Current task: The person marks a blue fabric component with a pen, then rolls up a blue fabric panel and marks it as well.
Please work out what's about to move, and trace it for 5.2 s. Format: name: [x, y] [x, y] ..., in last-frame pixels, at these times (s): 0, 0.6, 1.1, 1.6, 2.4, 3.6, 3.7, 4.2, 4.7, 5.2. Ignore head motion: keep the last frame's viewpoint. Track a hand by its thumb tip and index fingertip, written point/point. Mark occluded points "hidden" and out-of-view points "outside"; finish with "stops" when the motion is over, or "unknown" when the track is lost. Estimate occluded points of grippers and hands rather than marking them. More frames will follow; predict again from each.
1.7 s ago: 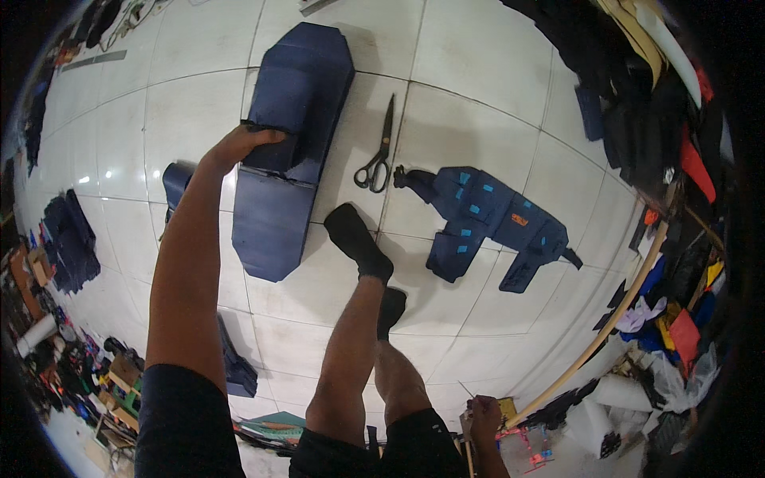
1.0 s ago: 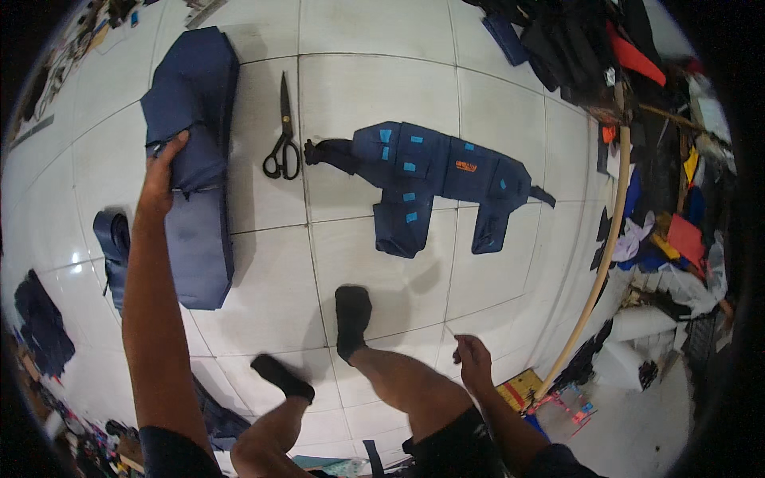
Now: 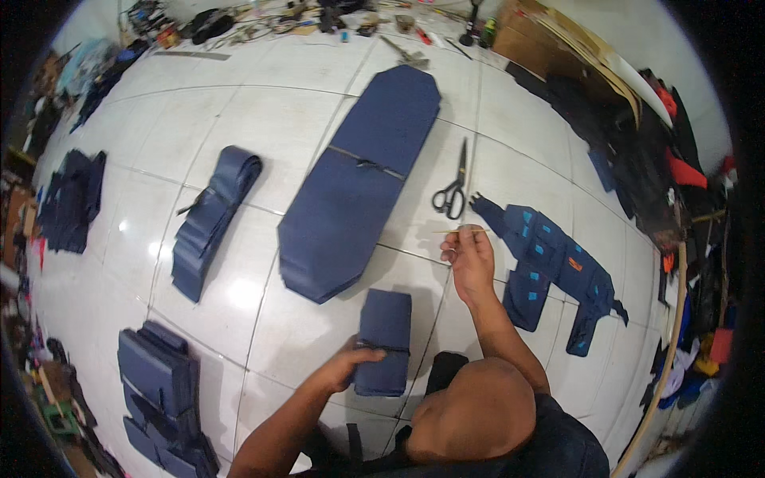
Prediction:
small tied bundle of navy fabric panels: [384, 343] [389, 343] [390, 343] [390, 343] [391, 343] [444, 332] [445, 331] [439, 331] [434, 332] [439, 337]
thin gold marking pen refill: [460, 231] [362, 200] [339, 190] [329, 189] [351, 192] [481, 350] [495, 337] hidden hidden hidden
left hand: [384, 356]/[383, 336] [385, 368]/[354, 328] unknown
right hand: [463, 229]/[455, 230] [355, 205]/[359, 200] [328, 193]/[332, 187] [329, 188]/[334, 182] [343, 199]/[349, 193] [483, 347]/[479, 341] [485, 332]/[493, 322] [456, 329]/[470, 297] [454, 338]/[450, 326] [452, 345]/[451, 333]

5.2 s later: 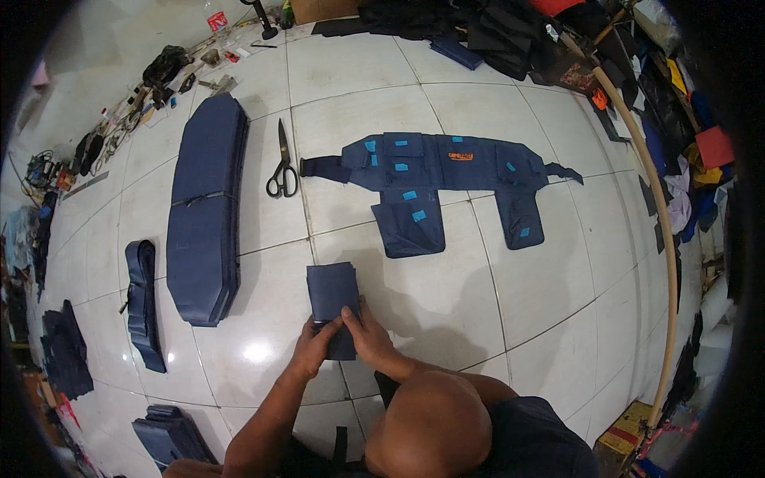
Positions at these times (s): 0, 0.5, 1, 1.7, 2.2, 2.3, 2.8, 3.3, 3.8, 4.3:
small tied bundle of navy fabric panels: [333, 308] [337, 311] [343, 319] [332, 295] [331, 295] [332, 295] stops
thin gold marking pen refill: hidden hidden hidden hidden hidden hidden hidden [356, 301] [248, 229] [189, 183]
left hand: [339, 319]/[331, 315] [331, 315]/[330, 311] [334, 321]/[336, 313] [321, 297]/[319, 280] [323, 296]/[319, 281] [324, 296]/[320, 281] [328, 294]/[319, 276] [362, 307]/[359, 284] [204, 176]/[201, 174] [235, 155]/[212, 149]
right hand: [343, 311]/[358, 297] [354, 314]/[363, 300] [354, 341]/[361, 314] [355, 338]/[357, 330] [358, 334]/[360, 333] [361, 334]/[362, 334] [391, 311]/[385, 310] [354, 307]/[363, 282] [397, 231]/[400, 219] [390, 127]/[395, 126]

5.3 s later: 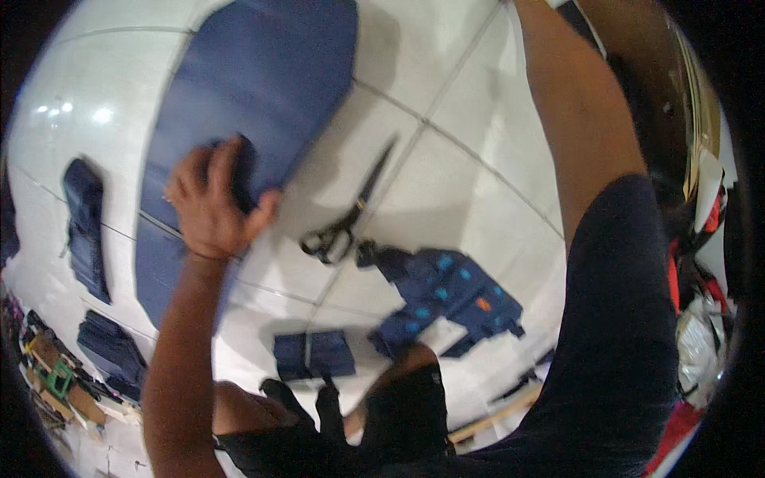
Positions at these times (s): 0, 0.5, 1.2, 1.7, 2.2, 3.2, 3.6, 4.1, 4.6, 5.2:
thin gold marking pen refill: hidden hidden hidden [385, 243] [400, 258] hidden hidden hidden hidden hidden
black pen: hidden hidden [489, 350] [458, 310] [461, 294] [459, 332] [461, 310] [459, 300] stops
left hand: [284, 187]/[244, 130] [226, 137]/[211, 99] [303, 176]/[301, 144] [410, 268]/[428, 262] [408, 270]/[426, 266] [423, 279]/[407, 272] [399, 283]/[426, 268] stops
right hand: outside [561, 80]/[568, 73] [501, 346]/[501, 342] [448, 286]/[456, 284] [438, 271]/[442, 265] [449, 319]/[459, 302] [462, 295]/[457, 277] [441, 278]/[445, 273] stops

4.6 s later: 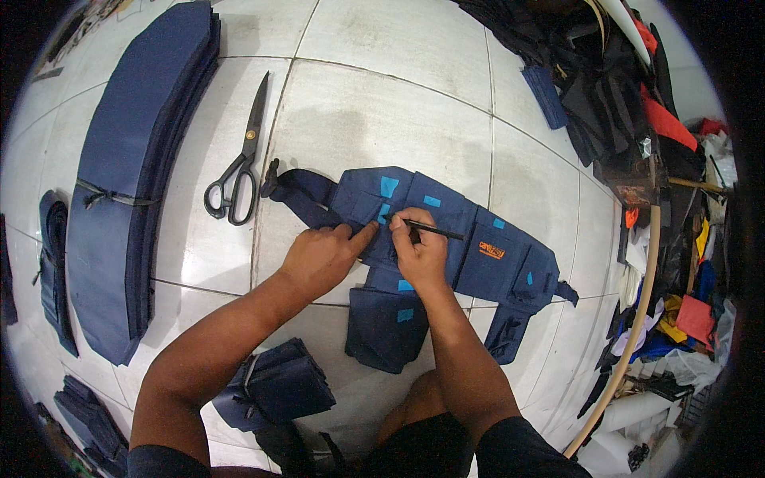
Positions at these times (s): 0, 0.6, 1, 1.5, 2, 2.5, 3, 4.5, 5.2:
black pen: [427, 228] [432, 228] [434, 230] [436, 230] [434, 231] [433, 230] [475, 246] hidden hidden
left hand: [349, 249]/[369, 224] [351, 249]/[370, 225] [349, 252]/[370, 225] [349, 257]/[371, 224] [347, 253]/[370, 224] [349, 253]/[370, 224] [355, 227]/[372, 201] [192, 372]/[215, 354] [179, 369]/[204, 356]
right hand: [396, 222]/[398, 219] [399, 221]/[401, 218] [400, 222]/[401, 218] [400, 222]/[402, 219] [399, 220]/[399, 218] [396, 222]/[398, 218] [448, 220]/[448, 203] [288, 472]/[291, 460] [257, 476]/[259, 469]

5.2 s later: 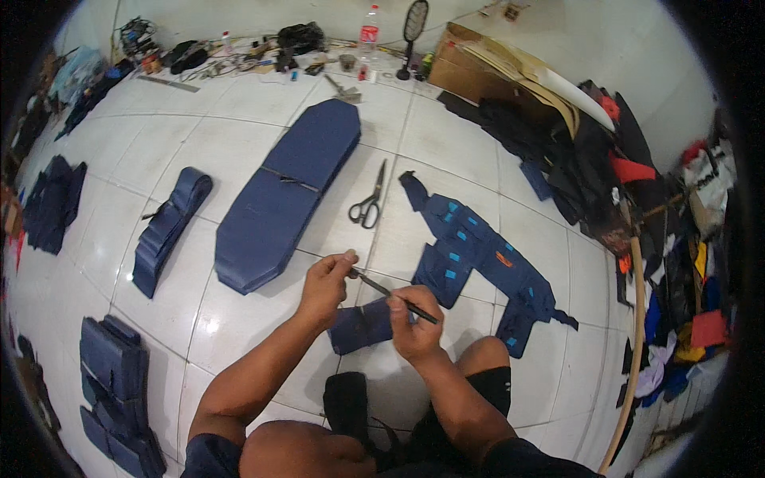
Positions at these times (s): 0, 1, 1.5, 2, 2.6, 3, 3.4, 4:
black pen: [396, 296] [362, 309] [392, 243] [387, 151] [379, 67] stops
left hand: [352, 253]/[357, 262] [349, 277]/[352, 286] [309, 274]/[309, 269] [304, 296]/[314, 292] [413, 375]/[439, 348] [343, 306]/[325, 279] [351, 321]/[344, 310] [343, 331]/[340, 314]
right hand: [392, 301]/[395, 295] [359, 305]/[362, 297] [394, 240]/[390, 233] [380, 133]/[381, 116] [391, 377]/[391, 352] [442, 337]/[433, 333] [400, 334]/[416, 323] [389, 329]/[404, 316]

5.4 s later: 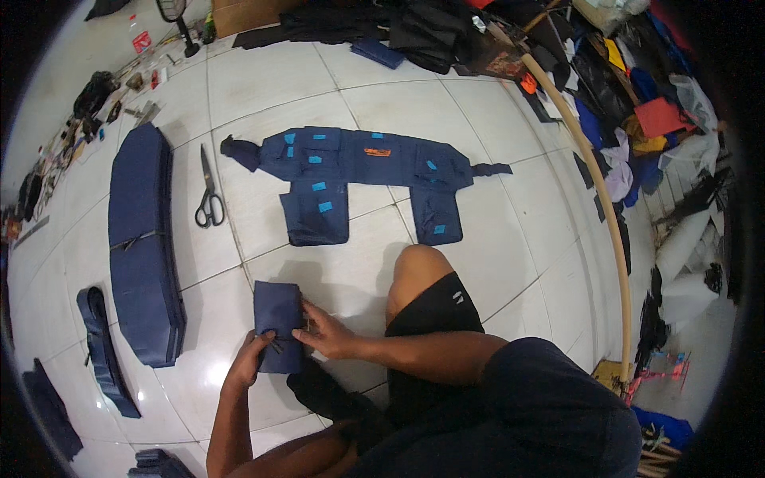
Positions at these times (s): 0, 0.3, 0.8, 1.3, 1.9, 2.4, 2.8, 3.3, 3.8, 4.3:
small tied bundle of navy fabric panels: [277, 326] [273, 328] [270, 328] [269, 328] [251, 320] [254, 315] stops
thin gold marking pen refill: [307, 324] [297, 323] [296, 326] [297, 326] [295, 307] [264, 293] [260, 291] [263, 295] [267, 294] [262, 298]
left hand: [271, 333]/[273, 328] [267, 336]/[270, 329] [259, 336]/[263, 328] [261, 336]/[265, 327] [244, 325]/[243, 316] [258, 327]/[221, 308] [268, 325]/[234, 308] stops
right hand: [295, 332]/[299, 298] [289, 337]/[290, 294] [293, 348]/[289, 297] [297, 347]/[290, 296] [300, 305]/[292, 293] [256, 305]/[253, 299] stops

